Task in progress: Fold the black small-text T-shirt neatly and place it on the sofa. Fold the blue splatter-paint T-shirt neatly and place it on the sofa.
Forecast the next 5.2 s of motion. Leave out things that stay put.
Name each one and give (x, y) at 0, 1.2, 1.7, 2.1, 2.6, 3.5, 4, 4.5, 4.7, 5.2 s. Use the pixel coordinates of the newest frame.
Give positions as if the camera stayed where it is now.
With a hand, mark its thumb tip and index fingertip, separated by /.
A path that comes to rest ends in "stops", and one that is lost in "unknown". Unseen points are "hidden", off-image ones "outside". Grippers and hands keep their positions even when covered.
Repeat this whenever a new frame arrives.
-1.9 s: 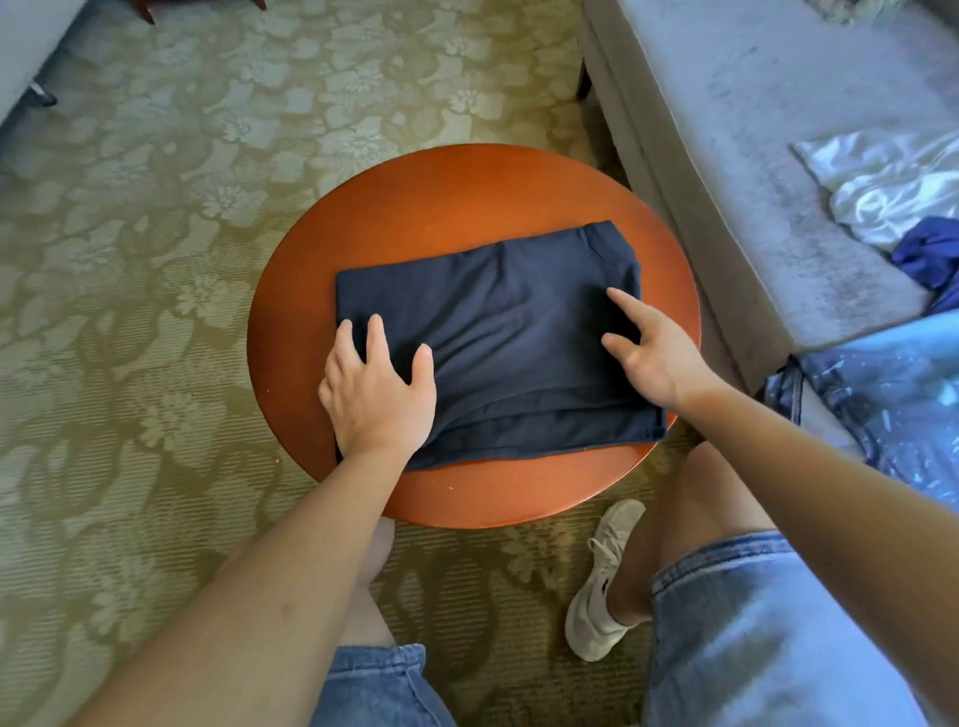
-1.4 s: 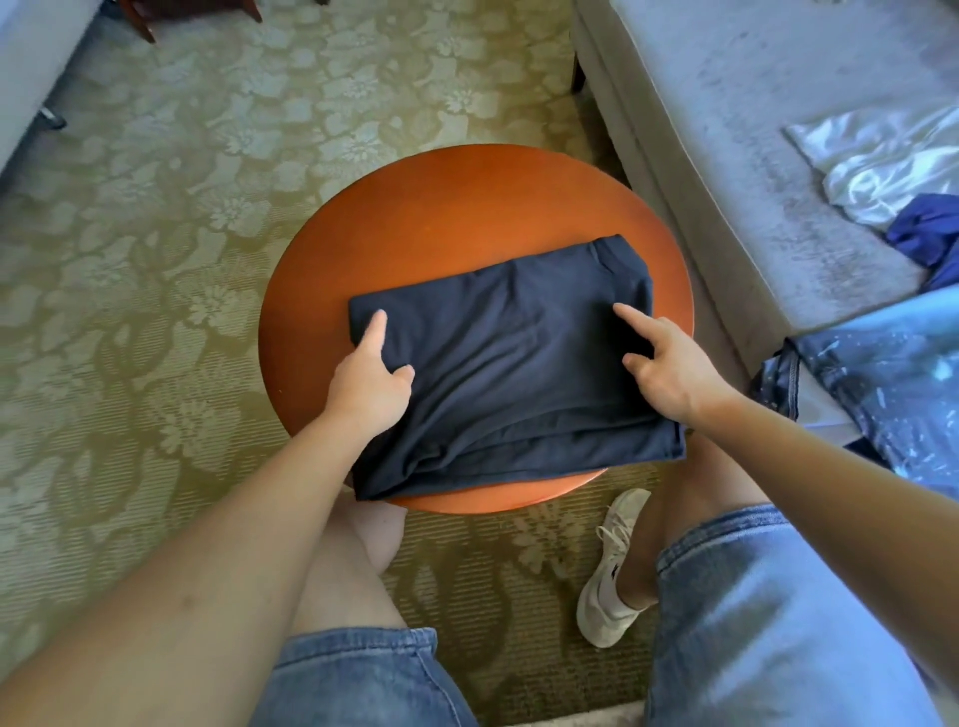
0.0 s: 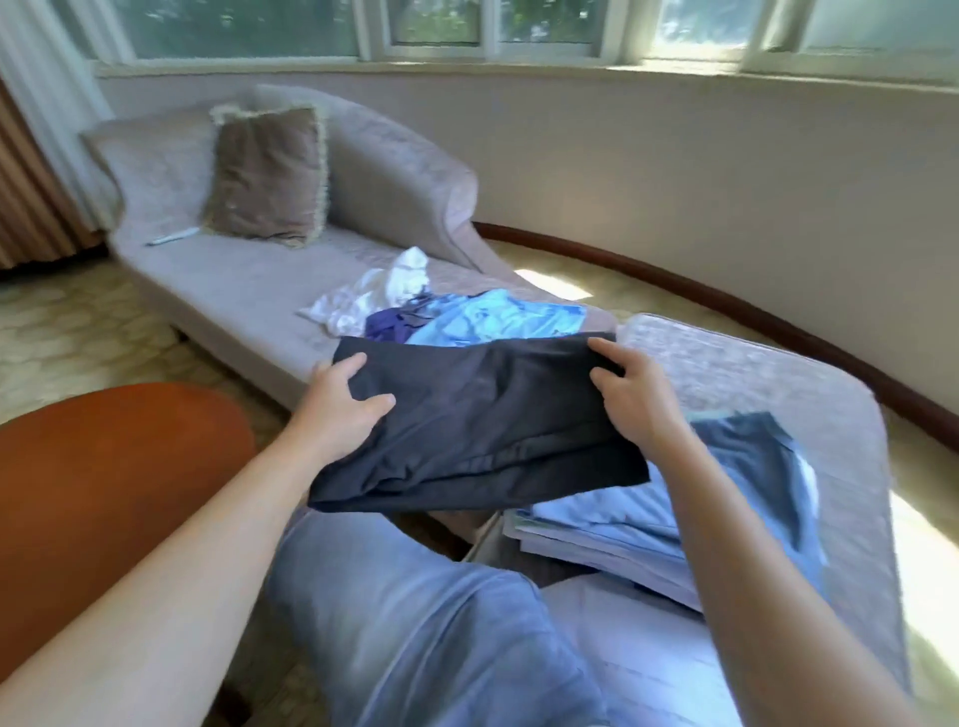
black folded T-shirt: (482, 420) (588, 482) (588, 482) (588, 482) (588, 482) (588, 482) hidden hidden hidden hidden
blue splatter-paint T-shirt: (494, 319) (494, 319) (494, 319) (459, 341) (449, 324) (344, 341) (120, 442) outside outside outside
left hand: (391, 394)/(360, 351) (338, 421)/(321, 401) (270, 441)/(251, 423) (324, 406)/(310, 382) (376, 381)/(386, 390) (110, 283)/(131, 273) outside outside unknown
right hand: (596, 369)/(585, 336) (437, 426)/(436, 429) (396, 435)/(408, 420) (402, 385)/(405, 397) (425, 365)/(423, 372) (427, 292)/(424, 303) (16, 373)/(54, 385) outside outside outside

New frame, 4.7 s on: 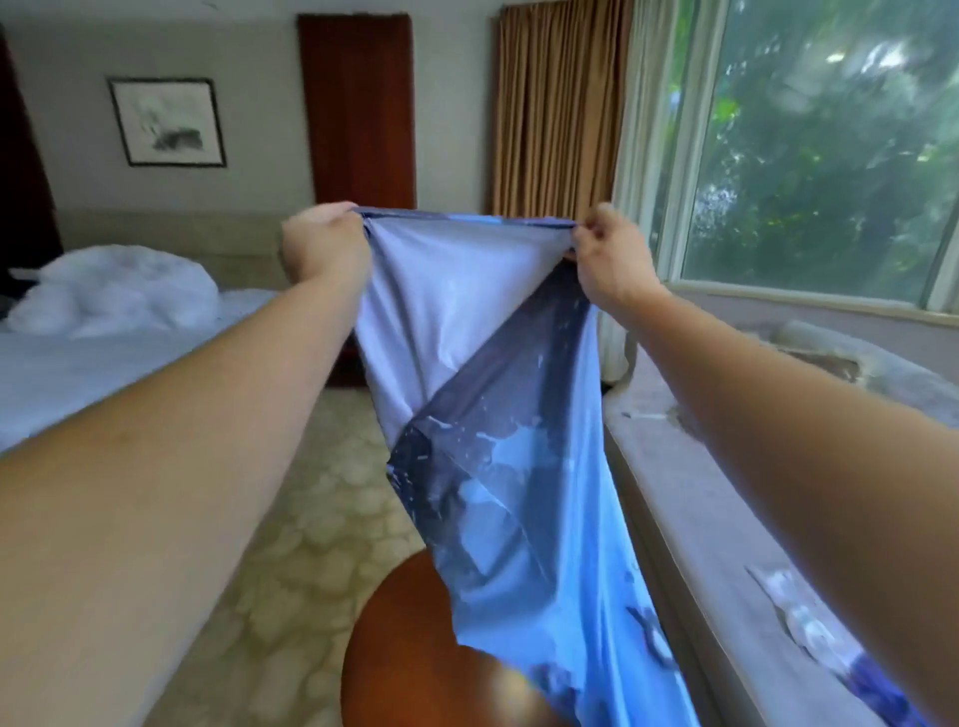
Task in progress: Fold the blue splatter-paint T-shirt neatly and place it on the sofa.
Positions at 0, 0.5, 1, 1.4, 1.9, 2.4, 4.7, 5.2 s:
blue splatter-paint T-shirt: (517, 465) (435, 535) (484, 625) (507, 649) (505, 662) (474, 640) hidden hidden
left hand: (347, 220)/(359, 215) (370, 360)/(378, 361) (425, 472)/(427, 476) (517, 532)/(524, 478) (507, 509)/(513, 501) (458, 486)/(461, 474) unknown
right hand: (579, 230)/(569, 242) (540, 363)/(533, 375) (585, 475)/(581, 480) (549, 525)/(546, 528) (572, 618)/(561, 623) (508, 707)/(522, 691) unknown

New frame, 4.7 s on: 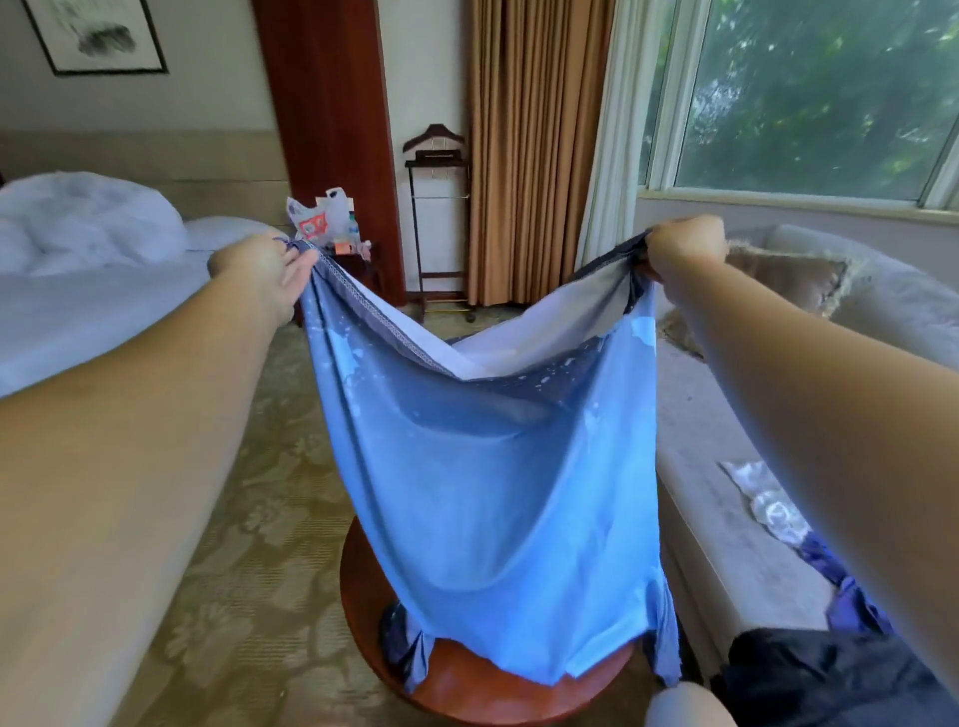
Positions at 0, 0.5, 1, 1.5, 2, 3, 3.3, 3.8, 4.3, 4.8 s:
blue splatter-paint T-shirt: hidden hidden (452, 404) (504, 600) (498, 589) (498, 569) (506, 581) (499, 579) (502, 574) (522, 587)

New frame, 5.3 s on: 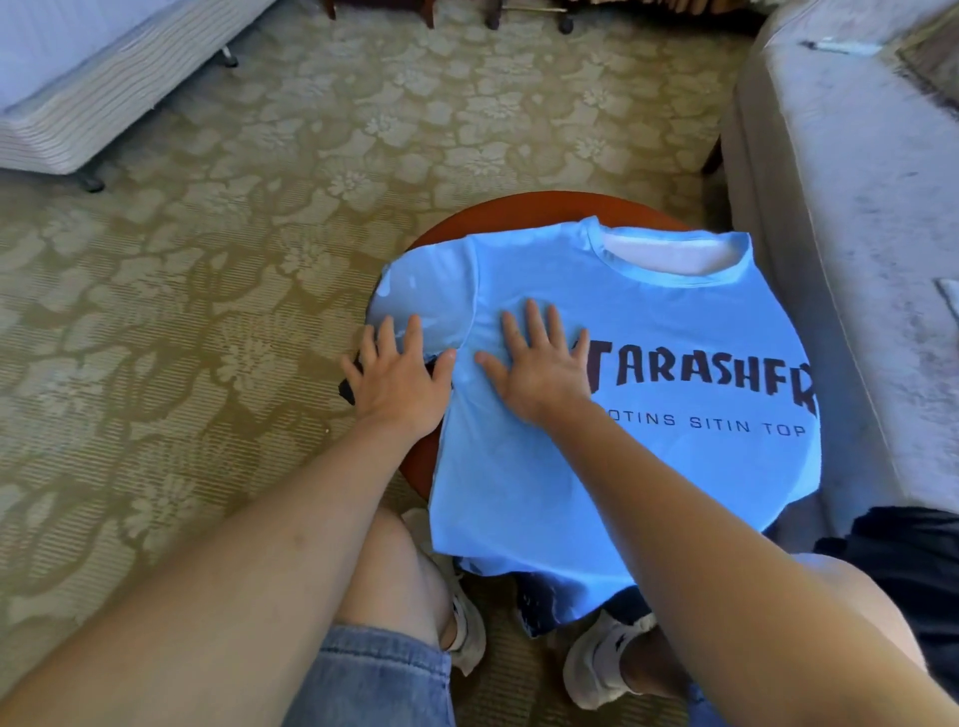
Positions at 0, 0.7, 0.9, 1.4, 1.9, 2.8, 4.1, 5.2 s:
blue splatter-paint T-shirt: (614, 405) (613, 400) (609, 395) (569, 377) (585, 397) (564, 396) (557, 384) (571, 386)
left hand: (447, 344)/(410, 311) (436, 319)/(376, 266) (420, 317)/(379, 273) (300, 273)/(262, 213) (531, 299)/(478, 217) (486, 357)/(437, 304) (698, 367)/(670, 308) (620, 324)/(608, 273)
right hand: (480, 350)/(506, 307) (530, 344)/(556, 298) (511, 337)/(535, 290) (398, 319)/(430, 275) (600, 347)/(636, 312) (545, 371)/(589, 330) (826, 369)/(868, 362) (688, 368)/(687, 348)

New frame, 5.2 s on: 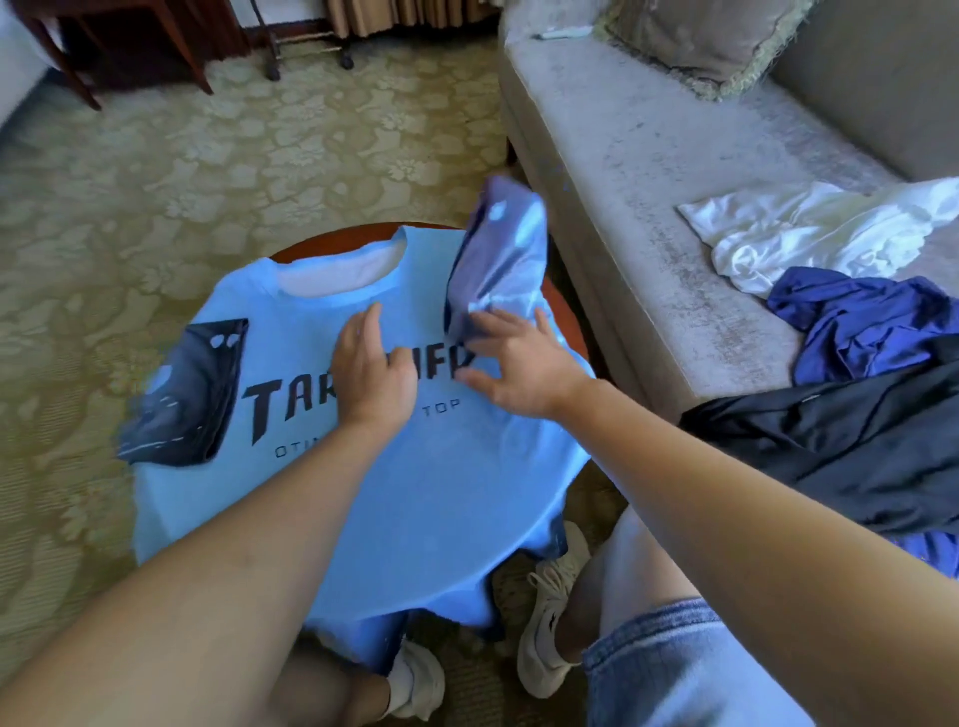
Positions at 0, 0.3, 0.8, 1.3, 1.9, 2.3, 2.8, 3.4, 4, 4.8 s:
blue splatter-paint T-shirt: (375, 420) (371, 433) (368, 431) (375, 429) (394, 420) (372, 432) (388, 433) (392, 430) (381, 436) (375, 377)
left hand: (393, 347)/(368, 303) (287, 401)/(242, 363) (282, 408)/(240, 382) (288, 405)/(236, 376) (314, 362)/(263, 340) (263, 396)/(220, 366) (205, 484)/(155, 487) (158, 495)/(99, 509) (142, 450)/(156, 433) (216, 455)/(170, 458)
right hand: (462, 367)/(466, 345) (461, 368)/(467, 349) (463, 344)/(468, 357) (429, 375)/(458, 331) (453, 321)/(494, 282) (513, 338)/(553, 297) (581, 382)/(628, 360) (564, 383)/(619, 366) (580, 342)/(560, 311) (565, 360)/(618, 352)

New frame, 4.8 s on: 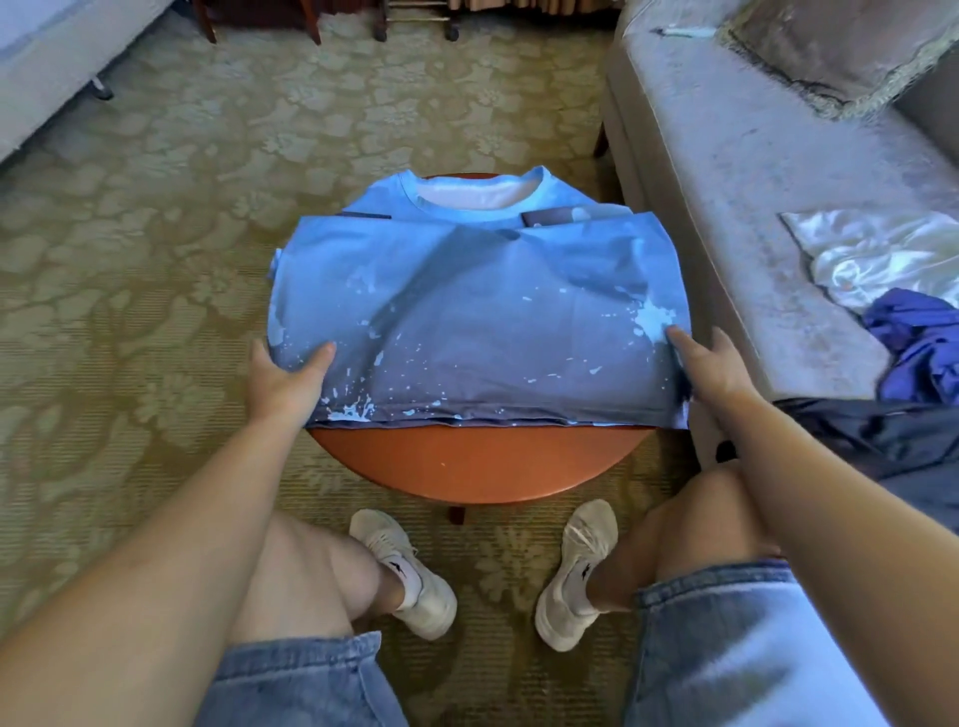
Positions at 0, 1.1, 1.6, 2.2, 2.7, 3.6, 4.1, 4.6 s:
blue splatter-paint T-shirt: (479, 307) (489, 314) (489, 310) (509, 344) (512, 344) (484, 358) (515, 425) (490, 447)
left hand: (334, 345)/(290, 340) (272, 387)/(209, 340) (307, 385)/(230, 343) (287, 388)/(302, 369) (296, 308)/(286, 273) (262, 364)/(278, 325) (212, 331)/(238, 307) (149, 407)/(181, 403)
right hand: (666, 324)/(711, 331) (700, 378)/(714, 323) (669, 383)/(691, 352) (780, 391)/(769, 380) (787, 359)/(791, 356) (716, 373)/(717, 352) (877, 329)/(845, 353) (956, 357)/(896, 364)

